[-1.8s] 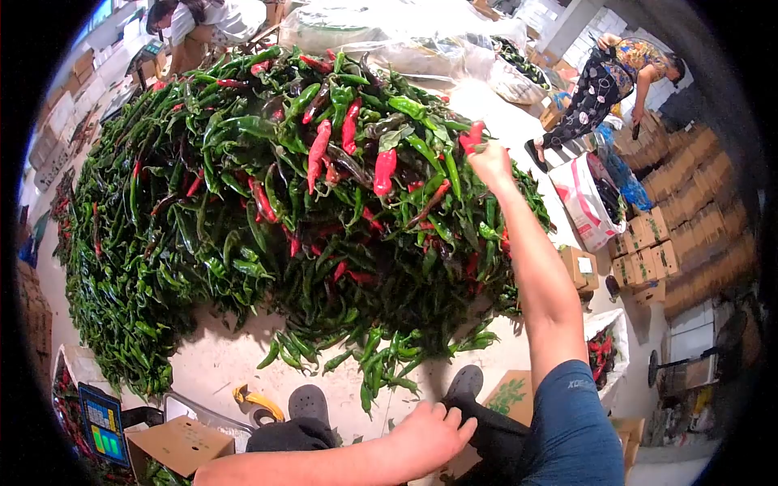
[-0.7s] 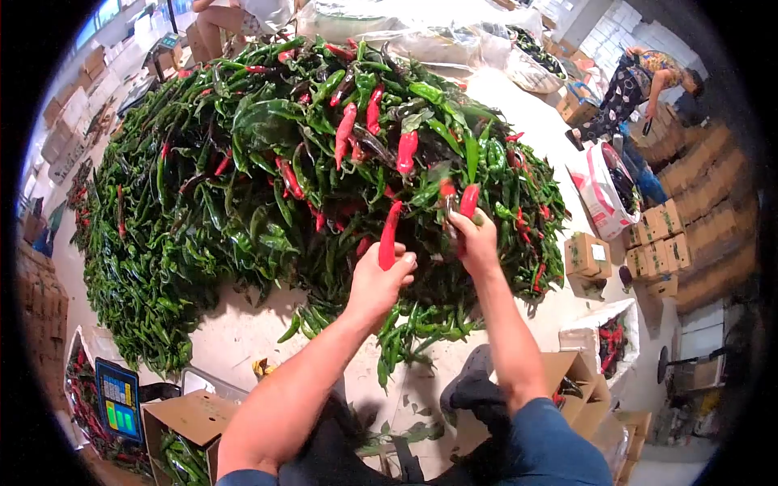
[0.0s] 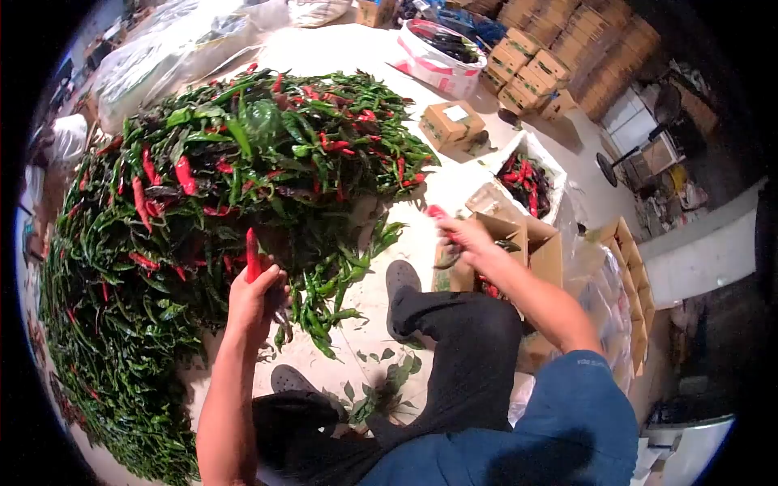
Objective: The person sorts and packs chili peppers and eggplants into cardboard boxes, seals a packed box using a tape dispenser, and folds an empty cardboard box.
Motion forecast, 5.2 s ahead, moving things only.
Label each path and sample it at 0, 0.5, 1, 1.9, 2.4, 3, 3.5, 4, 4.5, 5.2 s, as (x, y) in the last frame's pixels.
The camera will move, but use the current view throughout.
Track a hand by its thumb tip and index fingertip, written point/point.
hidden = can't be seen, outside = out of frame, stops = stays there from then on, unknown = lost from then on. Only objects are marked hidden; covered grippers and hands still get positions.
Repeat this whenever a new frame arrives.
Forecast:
long red chili pepper bunched with dark ones: (253, 258) (308, 268) (378, 225) (494, 247) (488, 233) (487, 250) stops
left hand: (275, 267)/(272, 259) (341, 269)/(330, 246) (392, 220)/(425, 216) (404, 294)/(395, 283) (397, 319)/(386, 302) (377, 339)/(377, 314) (360, 347)/(356, 320) (355, 348)/(350, 320) (357, 346)/(348, 327) (375, 333)/(370, 319)
right hand: (439, 224)/(438, 225) (524, 196)/(525, 195) (409, 254)/(418, 205) (524, 251)/(528, 249) (479, 246)/(497, 226) (494, 258)/(507, 246) (502, 275)/(509, 268) (525, 285)/(520, 284) (525, 303)/(526, 301) (521, 296)/(524, 298)

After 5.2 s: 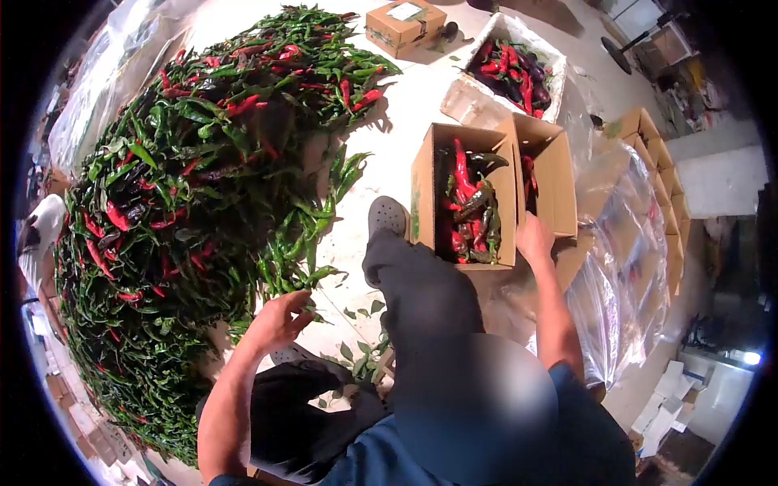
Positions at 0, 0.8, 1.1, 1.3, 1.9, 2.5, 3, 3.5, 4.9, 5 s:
open cardboard box with green print, lightly filled: (546, 177) (606, 159) (637, 78) (529, 39) (346, 213) (426, 166) (415, 156) stops
long purple eggplant: hidden hidden hidden hidden hidden hidden hidden (563, 190) (589, 163) (585, 152)
clear plastic sheet: (617, 261) (617, 261) (617, 261) (617, 261) (617, 261) (617, 261) (623, 283) (624, 258) stops
left hand: (315, 317)/(312, 297) (290, 350)/(284, 323) (283, 347)/(277, 323) (272, 357)/(267, 335) (264, 347)/(255, 319) (258, 345)/(248, 315) (276, 323)/(273, 299) (344, 302)/(341, 295) (330, 308)/(327, 302) (331, 308)/(327, 301)
right hand: (520, 224)/(525, 224) (680, 159)/(681, 161) unknown

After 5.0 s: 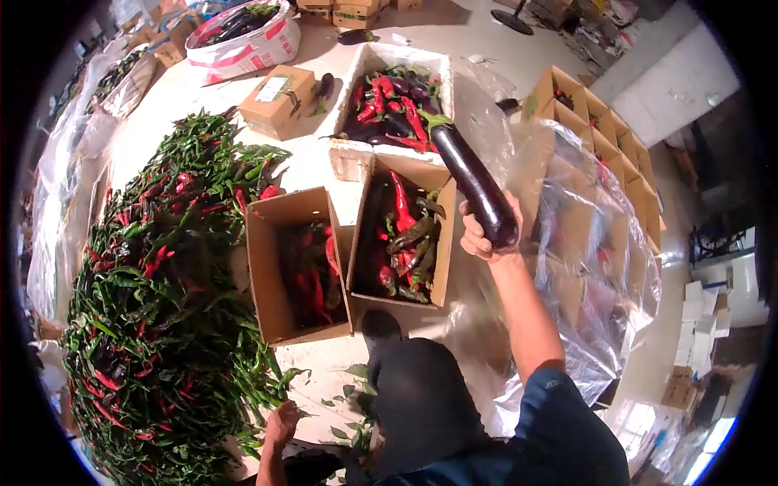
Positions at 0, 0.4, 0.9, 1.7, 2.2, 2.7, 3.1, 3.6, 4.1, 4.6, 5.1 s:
long purple eggplant: (473, 182) (461, 171) (463, 161) (444, 212) (404, 266) (423, 267) (438, 187) (414, 100) stops
pair of short purple eggplants: (473, 188) (473, 188) (473, 188) (473, 188) (473, 188) (473, 188) (473, 188) (473, 188) (462, 182) (465, 143) (463, 158)
left hand: (298, 412)/(294, 405) (301, 411)/(297, 401) (300, 408)/(298, 402) (308, 398)/(302, 391) (370, 282)/(379, 276) (391, 242)/(415, 252) (397, 196)/(427, 199) (394, 276)/(388, 249) (393, 273)/(392, 251) stops
right hand: (508, 190)/(465, 207) (491, 179)/(450, 193) (494, 181)/(449, 181) (452, 254)/(479, 231) (421, 303)/(451, 244) (439, 309)/(453, 254) (450, 240)/(485, 193) (486, 158)/(489, 155) (469, 200)/(474, 191) (463, 137)/(457, 144) (463, 161)/(453, 160)

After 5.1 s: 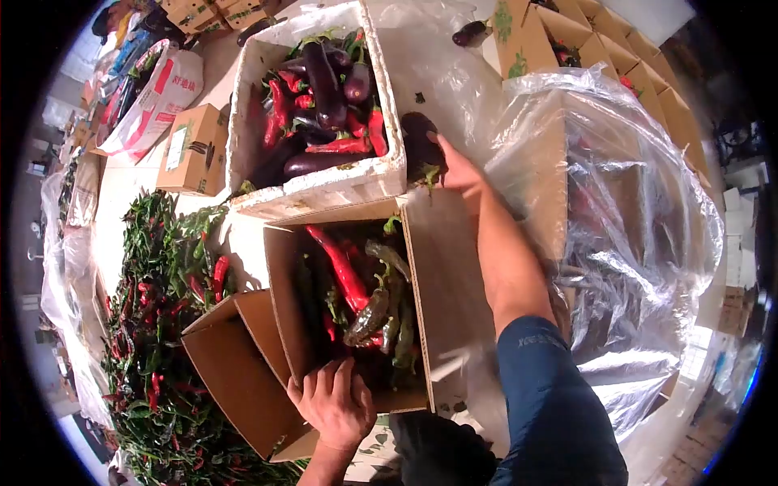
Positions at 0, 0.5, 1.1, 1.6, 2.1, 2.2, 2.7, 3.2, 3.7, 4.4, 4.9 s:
pair of short purple eggplants: (421, 146) (409, 42) (216, 152) (207, 164) hidden hidden hidden hidden hidden hidden hidden
clear plastic sheet: (620, 231) (620, 231) (620, 231) (621, 208) (594, 339) (594, 339) hidden hidden hidden hidden hidden
slender dark chili pepper: hidden hidden hidden hidden hidden hidden hidden hidden hidden outside (199, 432)
left hand: (355, 382)/(349, 362) (355, 382)/(347, 364) (351, 383)/(339, 371) (352, 390)/(341, 389) outside outside outside outside outside outside outside
right hand: (430, 139)/(415, 140) (454, 47)/(437, 49) (286, 169)/(311, 145) (489, 196)/(492, 161) (405, 358)/(383, 309) (373, 421)/(346, 375) outside outside (267, 428)/(270, 423) outside (227, 447)/(206, 432)

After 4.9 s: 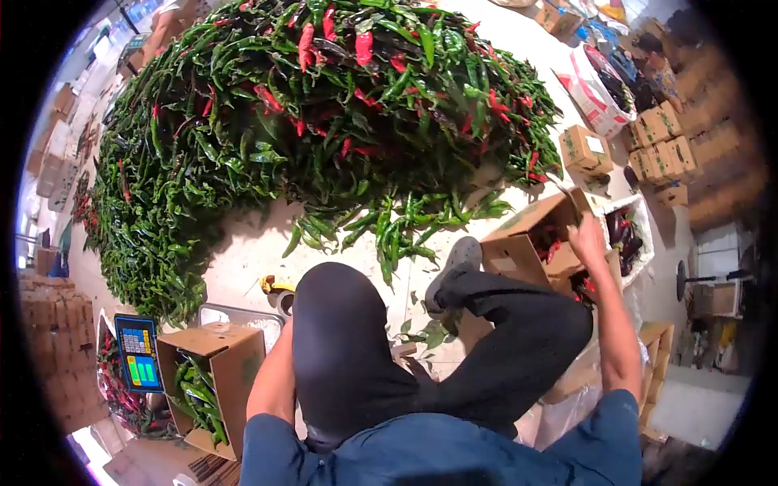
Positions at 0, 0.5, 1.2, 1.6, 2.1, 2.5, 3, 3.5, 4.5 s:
handful of red and dark chili peppers: hidden (368, 149) (440, 173) (569, 192) hidden hidden hidden hidden hidden
curved red chili pepper: (346, 147) (346, 147) (349, 153) (351, 156) (353, 175) (348, 187) (359, 186) (377, 186) (626, 236)
plump green chili pepper: hidden hidden hidden hidden hidden hidden (403, 176) (437, 213) hidden
left hand: (327, 290)/(327, 288) (348, 215)/(346, 210) (351, 157)/(345, 150) (345, 168)/(343, 161) (362, 179)/(369, 179) (354, 190)/(363, 192) (369, 189)/(378, 187) (391, 187)/(409, 190) (500, 268)/(501, 221)
right hand: (572, 226)/(582, 215) (382, 163)/(386, 139) (441, 174)/(445, 174) (575, 186)/(579, 178) (443, 194)/(446, 191) (407, 157)/(409, 163) (422, 194)/(413, 195) (464, 239)/(457, 234) (632, 228)/(622, 235)

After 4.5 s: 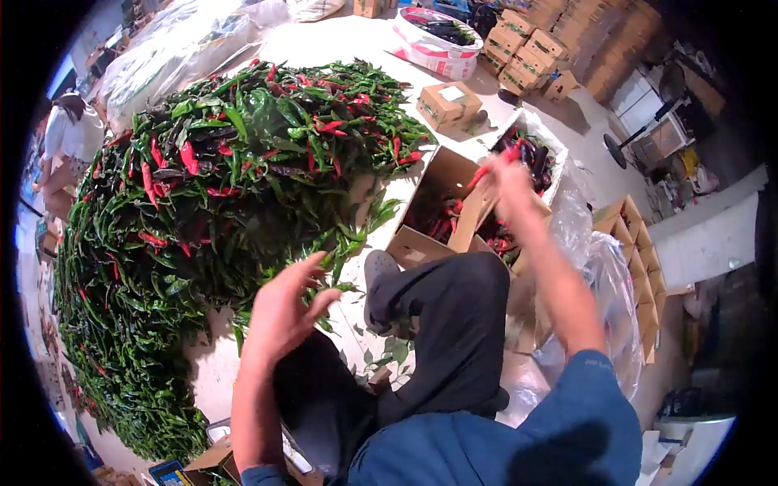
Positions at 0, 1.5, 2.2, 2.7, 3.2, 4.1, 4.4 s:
left hand: (338, 296)/(320, 256) outside outside (199, 472)/(198, 473) (219, 483)/(205, 475) outside/(215, 479) (246, 483)/(216, 478)
right hand: (489, 158)/(484, 171) (326, 284)/(320, 269) (196, 434)/(181, 425) (216, 458)/(202, 450) (211, 448)/(199, 437) (201, 378)/(193, 360) (222, 368)/(213, 357)

